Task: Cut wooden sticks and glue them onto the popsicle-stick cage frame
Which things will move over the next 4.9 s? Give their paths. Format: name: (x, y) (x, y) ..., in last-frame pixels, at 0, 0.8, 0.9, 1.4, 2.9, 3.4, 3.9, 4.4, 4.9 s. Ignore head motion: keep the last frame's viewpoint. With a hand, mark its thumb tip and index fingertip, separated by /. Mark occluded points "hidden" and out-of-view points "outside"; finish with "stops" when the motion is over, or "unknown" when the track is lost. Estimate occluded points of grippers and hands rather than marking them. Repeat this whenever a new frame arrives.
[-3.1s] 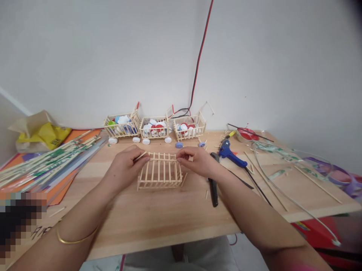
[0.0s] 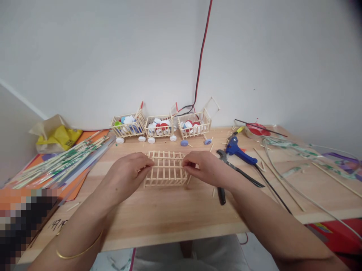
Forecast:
wooden stick cage frame: (166, 169) (166, 169) (166, 169) (166, 169) (166, 169) (166, 169) (166, 169) (167, 165) (169, 162)
short wooden stick: (167, 158) (167, 158) (167, 158) (167, 158) (168, 157) (167, 157) (167, 157) (168, 154) (170, 151)
short wooden stick: (168, 166) (167, 167) (167, 167) (166, 167) (166, 167) (166, 167) (166, 167) (167, 165) (170, 152)
left hand: (152, 166)/(154, 167) (150, 167)/(152, 169) (150, 167)/(152, 169) (144, 151)/(146, 153) (150, 155)/(152, 155) (140, 148)/(134, 163) (154, 193)/(153, 139) (157, 181)/(158, 141) (161, 177)/(161, 142)
right hand: (187, 167)/(187, 172) (187, 168)/(186, 171) (188, 169)/(185, 170) (194, 157)/(190, 159) (187, 159)/(185, 159) (193, 145)/(207, 154) (189, 188)/(182, 141) (186, 180)/(178, 147) (187, 177)/(179, 147)

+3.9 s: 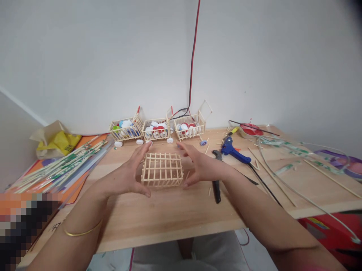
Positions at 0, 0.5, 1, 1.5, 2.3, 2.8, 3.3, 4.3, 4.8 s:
short wooden stick: (163, 158) (164, 156) (166, 152) (166, 150) (168, 151) (170, 145) (164, 159) (143, 151) (137, 148)
short wooden stick: (162, 169) (164, 166) (166, 154) (166, 151) (168, 153) (170, 147) (164, 160) (143, 152) (137, 150)
left hand: (151, 194)/(150, 142) (154, 182)/(155, 144) (158, 177)/(157, 144) (158, 175)/(161, 151) (159, 175)/(160, 149) (151, 161)/(146, 139) (150, 162)/(154, 161) (155, 171)/(165, 165) (132, 154)/(128, 162)
right hand: (184, 187)/(177, 143) (183, 180)/(174, 149) (183, 177)/(175, 149) (180, 168)/(180, 164) (183, 158)/(181, 160) (183, 154)/(180, 153) (179, 161)/(176, 161) (174, 168)/(167, 165) (183, 154)/(179, 149)

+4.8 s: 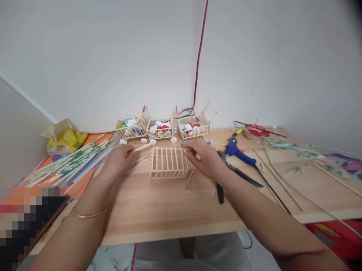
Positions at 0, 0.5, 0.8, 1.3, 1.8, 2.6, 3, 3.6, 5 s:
wooden stick cage frame: (169, 163) (169, 163) (169, 162) (172, 151) (173, 150) (172, 150) (172, 151) (171, 153) (172, 151)
left hand: (137, 152)/(133, 159) (139, 151)/(140, 154) (150, 159)/(152, 161) (151, 163)/(156, 161) (153, 160)/(154, 163) (150, 154)/(149, 159) (145, 151)/(146, 156) (152, 157)/(156, 155) (151, 157)/(153, 155)
right hand: (187, 153)/(184, 149) (181, 176)/(178, 146) (179, 178)/(174, 149) (181, 168)/(179, 140) (181, 166)/(181, 138) (180, 167)/(182, 138) (180, 168)/(182, 139) (179, 170)/(180, 141) (180, 166)/(182, 138)

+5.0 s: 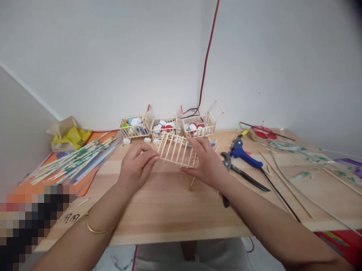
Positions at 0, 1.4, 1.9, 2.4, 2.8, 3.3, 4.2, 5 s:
wooden stick cage frame: (178, 151) (170, 162) (172, 163) (175, 152) (175, 154) (171, 162) (171, 165) (168, 162)
left hand: (155, 157)/(158, 155) (160, 160)/(162, 160) (165, 163)/(167, 164) (145, 160)/(146, 172) (162, 163)/(163, 157) (165, 163)/(168, 162) (170, 166)/(171, 169) (157, 155)/(158, 149)
right hand: (184, 167)/(186, 138) (182, 174)/(173, 153) (180, 177)/(172, 153) (183, 167)/(187, 136) (182, 169)/(184, 138) (178, 174)/(173, 150) (171, 181)/(170, 152) (175, 179)/(175, 147)

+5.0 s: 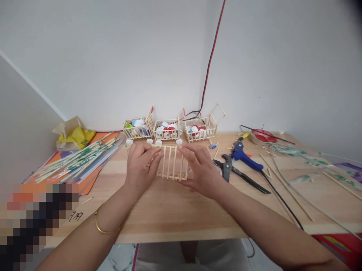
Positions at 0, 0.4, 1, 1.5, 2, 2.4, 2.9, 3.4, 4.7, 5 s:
wooden stick cage frame: (171, 163) (172, 163) (174, 164) (174, 160) (177, 151) (175, 157) (172, 153) (173, 152) (174, 152) (180, 156)
left hand: (161, 155)/(162, 150) (160, 155)/(161, 157) (169, 162)/(172, 156) (165, 163)/(167, 165) (158, 159)/(149, 137) (169, 176)/(158, 134) (169, 168)/(161, 134) (169, 170)/(154, 133) (168, 167)/(160, 136) (176, 170)/(171, 142)
right hand: (178, 179)/(178, 148) (177, 180)/(178, 150) (176, 181)/(176, 151) (179, 177)/(180, 146) (185, 168)/(191, 136) (187, 173)/(186, 148) (187, 168)/(186, 161) (199, 154)/(203, 146) (190, 166)/(194, 142) (186, 169)/(182, 154)

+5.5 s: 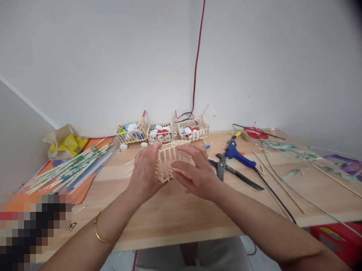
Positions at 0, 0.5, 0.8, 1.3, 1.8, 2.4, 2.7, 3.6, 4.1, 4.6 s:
left hand: (172, 173)/(162, 144) (171, 171)/(167, 150) (172, 179)/(159, 144) (165, 180)/(155, 143) (167, 180)/(158, 146) (161, 183)/(156, 146) (148, 160)/(153, 142) (156, 163)/(162, 155) (155, 162)/(159, 157) (155, 169)/(160, 153)
right hand: (178, 173)/(173, 168) (175, 174)/(170, 176) (198, 162)/(195, 158) (180, 178)/(181, 141) (179, 181)/(177, 148) (182, 182)/(178, 148) (186, 166)/(179, 150) (194, 142)/(179, 160) (187, 165)/(181, 157) (189, 172)/(180, 156)

